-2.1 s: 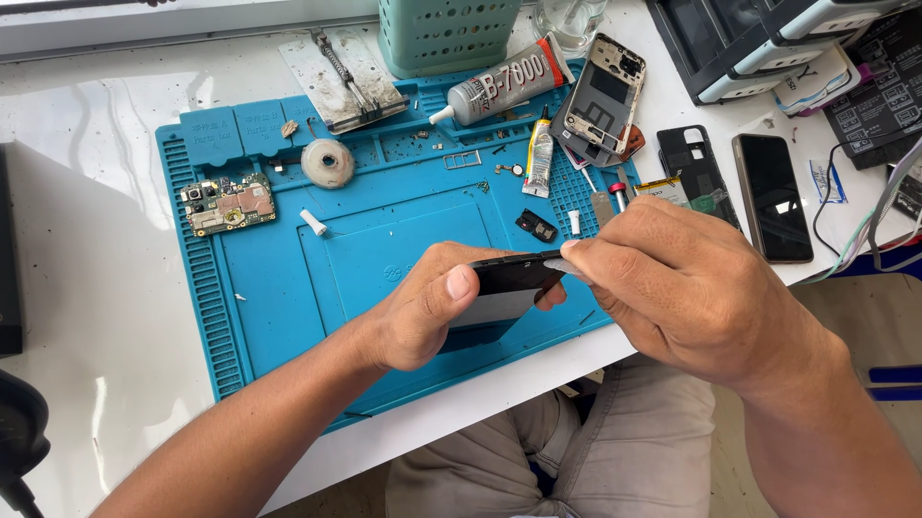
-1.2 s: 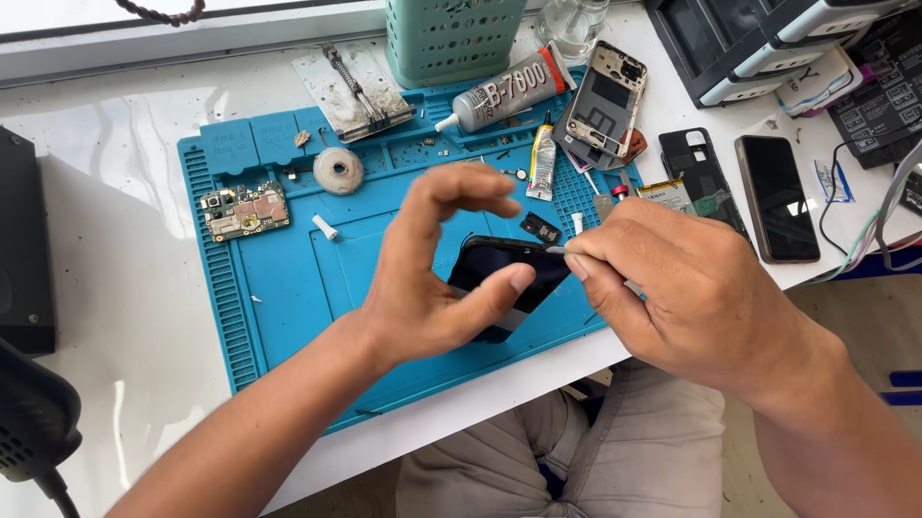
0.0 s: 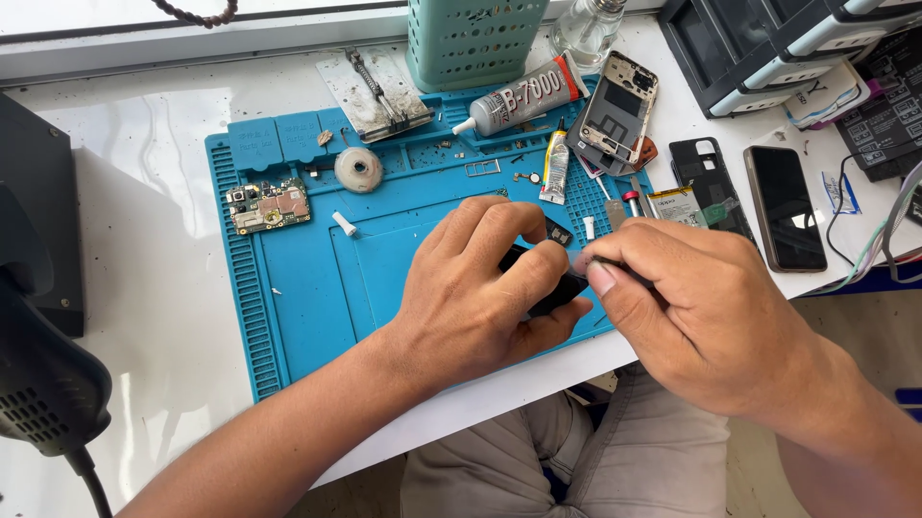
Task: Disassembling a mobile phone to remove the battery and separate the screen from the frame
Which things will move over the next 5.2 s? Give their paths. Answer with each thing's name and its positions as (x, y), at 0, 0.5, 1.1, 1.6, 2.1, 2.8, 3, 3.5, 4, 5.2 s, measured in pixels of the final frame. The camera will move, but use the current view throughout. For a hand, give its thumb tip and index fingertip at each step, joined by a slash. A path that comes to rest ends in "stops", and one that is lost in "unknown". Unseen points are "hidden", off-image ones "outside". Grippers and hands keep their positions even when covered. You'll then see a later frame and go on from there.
black phone screen and frame: (545, 285) (556, 295) (561, 305) (555, 306) (554, 298) (558, 297) (559, 302) (561, 309) (555, 307) (556, 295)
thin metal pry tool: (575, 265) (592, 288) (584, 310) (580, 315) (591, 293) (589, 296) (585, 302) (575, 307) (570, 306) (567, 283)
left hand: (590, 289)/(551, 260) (591, 298)/(549, 272) (600, 313)/(558, 290) (579, 297)/(556, 293) (601, 314)/(540, 266) (604, 314)/(538, 279) (595, 310)/(534, 283) (581, 296)/(534, 292) (572, 293)/(540, 283) (569, 278)/(521, 280)
right hand: (598, 271)/(585, 272) (623, 306)/(599, 284) (616, 328)/(605, 308) (602, 329)/(599, 302) (618, 314)/(601, 291) (613, 316)/(599, 294) (611, 325)/(599, 300) (600, 323)/(598, 301) (599, 308)/(588, 291) (598, 295)/(589, 285)

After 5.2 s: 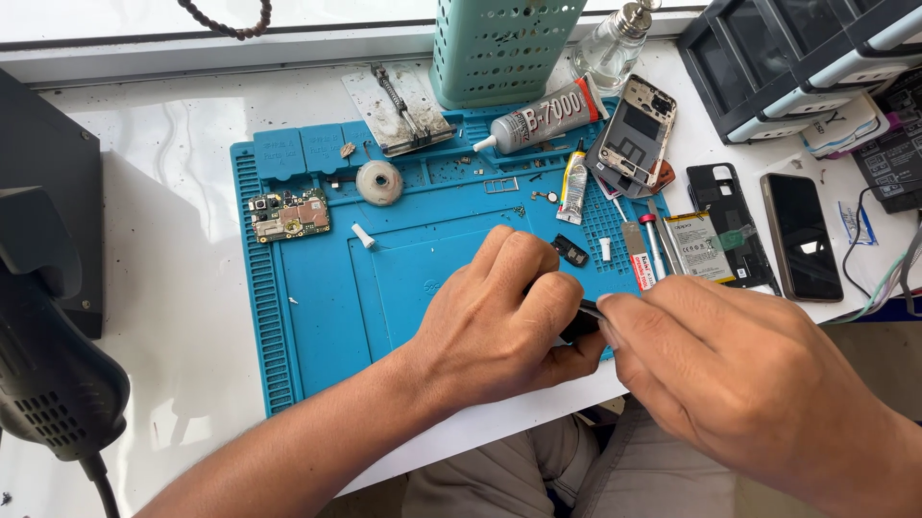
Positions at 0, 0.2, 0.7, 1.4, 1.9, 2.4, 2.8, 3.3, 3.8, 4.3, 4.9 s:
black phone screen and frame: (579, 322) (579, 315) (570, 315) (556, 309) (525, 302) (563, 311) (573, 310) (572, 307) (576, 312) (577, 312) (580, 290)
thin metal pry tool: (592, 311) (599, 308) hidden hidden hidden hidden hidden (590, 299) (594, 304) (595, 299) (599, 287)
left hand: (593, 306)/(545, 306) (598, 304)/(544, 299) (593, 309)/(544, 297) (580, 301)/(541, 284) (579, 331)/(510, 278) (612, 310)/(541, 294) (622, 304)/(552, 295) (609, 299)/(552, 287) (610, 307)/(554, 292) (603, 289)/(568, 280) (624, 285)/(576, 283)
right hand: (623, 325)/(614, 314) (622, 325)/(613, 302) (633, 302)/(655, 340) (600, 296)/(638, 333) (599, 286)/(615, 315) (602, 303)/(637, 328) (625, 301)/(651, 329) (621, 304)/(630, 319) (628, 310)/(634, 334) (622, 303)/(633, 328) (618, 293)/(621, 308)

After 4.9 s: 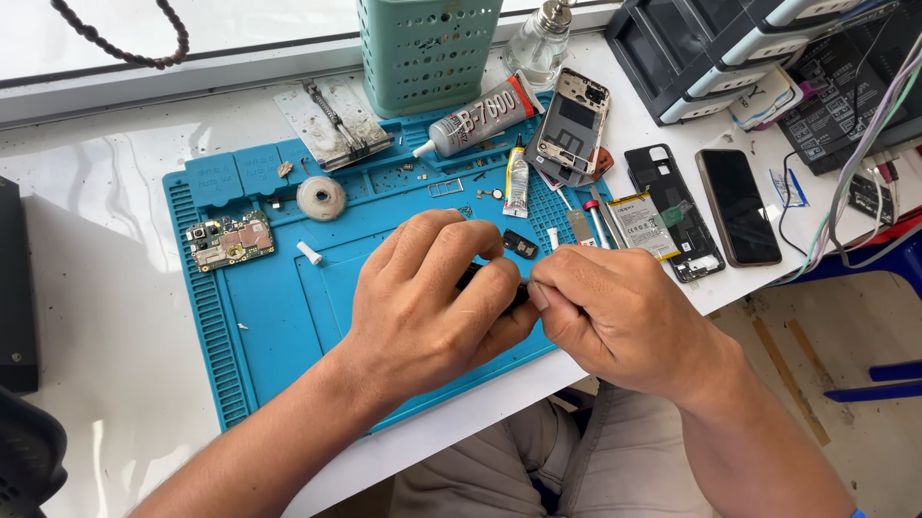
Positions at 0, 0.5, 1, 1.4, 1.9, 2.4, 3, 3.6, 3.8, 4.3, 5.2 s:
black phone screen and frame: (497, 288) (501, 290) (491, 284) (477, 274) (479, 272) (478, 268) (478, 270) (481, 267) (505, 295) stops
left hand: (537, 279)/(494, 282) (539, 285)/(501, 283) (516, 279)/(487, 271) (510, 260)/(492, 278) (501, 266)/(492, 278) (511, 284)/(490, 280) (500, 280)/(492, 283) (484, 287)/(489, 278) (491, 278)/(488, 271) (486, 300)/(479, 271) (478, 291)/(479, 268)
right hand: (543, 286)/(549, 299) (543, 295)/(543, 307) (540, 282)/(537, 292) (535, 291)/(539, 299) (538, 289)/(540, 295) (537, 294)/(535, 298) (536, 301)/(534, 305) (523, 311)/(531, 326) (522, 309)/(527, 321) (526, 308)/(528, 317) (528, 305)/(515, 299)

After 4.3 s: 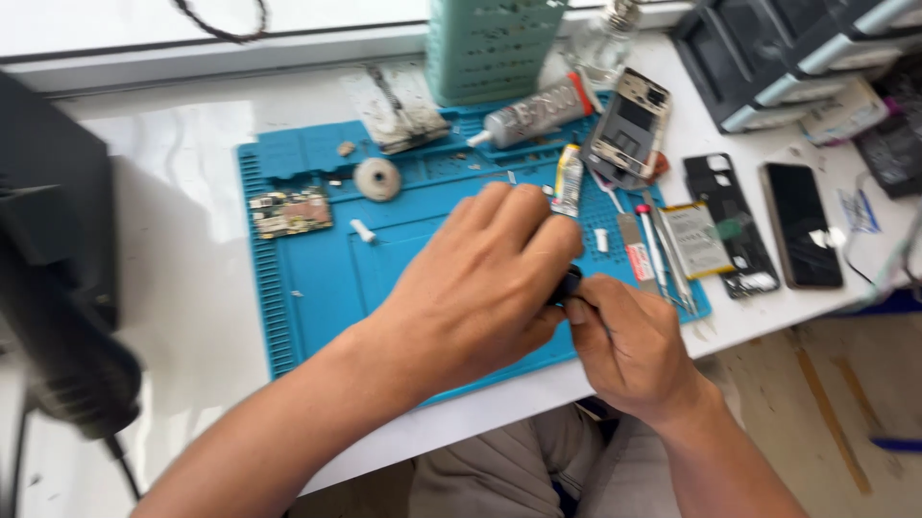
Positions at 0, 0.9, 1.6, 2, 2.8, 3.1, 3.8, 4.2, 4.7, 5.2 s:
left hand: (545, 292)/(545, 262) (539, 283)/(546, 259) (524, 284)/(548, 271) (524, 285)/(549, 269) (528, 276)/(558, 273) (530, 279)/(560, 279) (580, 277)/(576, 276) (567, 244)/(572, 274) (564, 245)/(560, 279) (563, 254)/(552, 283)
right hand: (582, 305)/(581, 315) (585, 302)/(570, 296) (586, 305)/(576, 307) (585, 306)/(574, 306) (584, 307)/(572, 307) (582, 312)/(575, 314) (589, 309)/(575, 311) (587, 299)/(576, 301) (585, 297)/(571, 292) (583, 302)/(575, 307)

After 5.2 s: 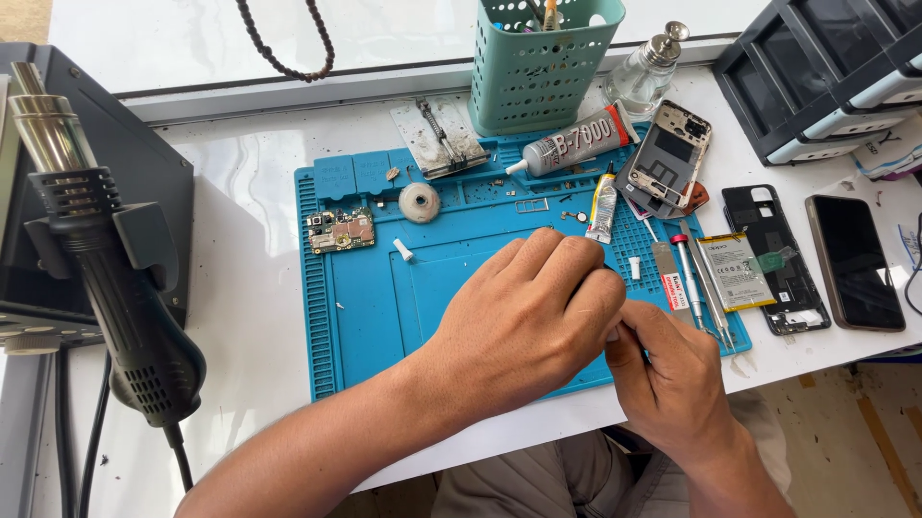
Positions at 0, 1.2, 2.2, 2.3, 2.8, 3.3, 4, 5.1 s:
left hand: (595, 279)/(582, 306) (573, 297)/(590, 305) (584, 311)/(590, 304) (581, 313)/(591, 304) (558, 323)/(590, 298) (565, 295)/(590, 300) (549, 301)/(590, 301) (548, 309)/(589, 305)
right hand: (614, 326)/(606, 331) (612, 330)/(602, 329) (617, 331)/(603, 336) (616, 334)/(602, 342) (609, 332)/(617, 356) (610, 335)/(611, 354) (608, 338)/(612, 359) (600, 342)/(607, 367)

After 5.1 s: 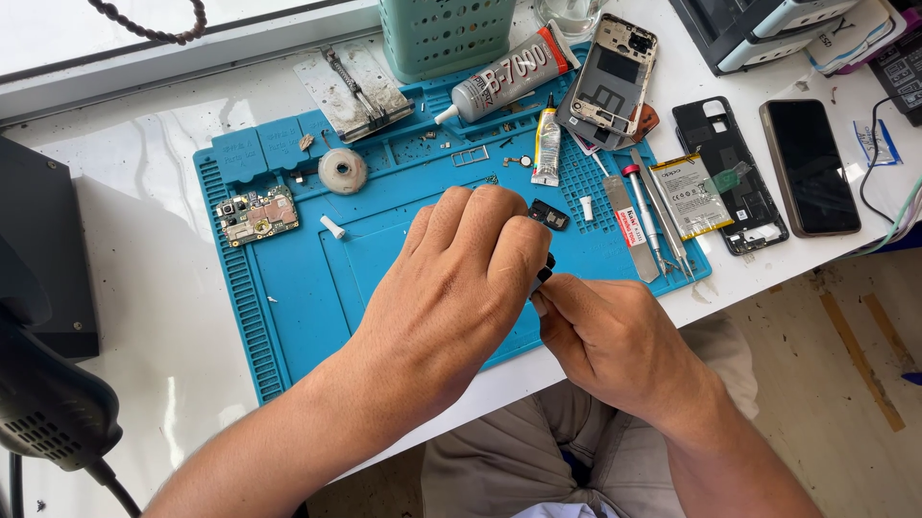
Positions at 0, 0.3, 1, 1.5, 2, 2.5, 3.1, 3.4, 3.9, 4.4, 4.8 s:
left hand: (480, 275)/(520, 266) (478, 276)/(521, 264) (479, 274)/(522, 265) (488, 274)/(523, 267) (479, 274)/(522, 265) (468, 274)/(523, 262) (473, 272)/(523, 263) (459, 277)/(523, 257) (463, 275)/(522, 256) stops
right hand: (548, 298)/(559, 323) (548, 299)/(557, 323) (546, 300)/(557, 322) (549, 305)/(553, 324) (549, 304)/(554, 324) (547, 309)/(541, 318) (541, 311)/(540, 320) (543, 312)/(532, 314) (538, 312)/(535, 314) (535, 316)/(535, 325) (532, 321)/(529, 328)

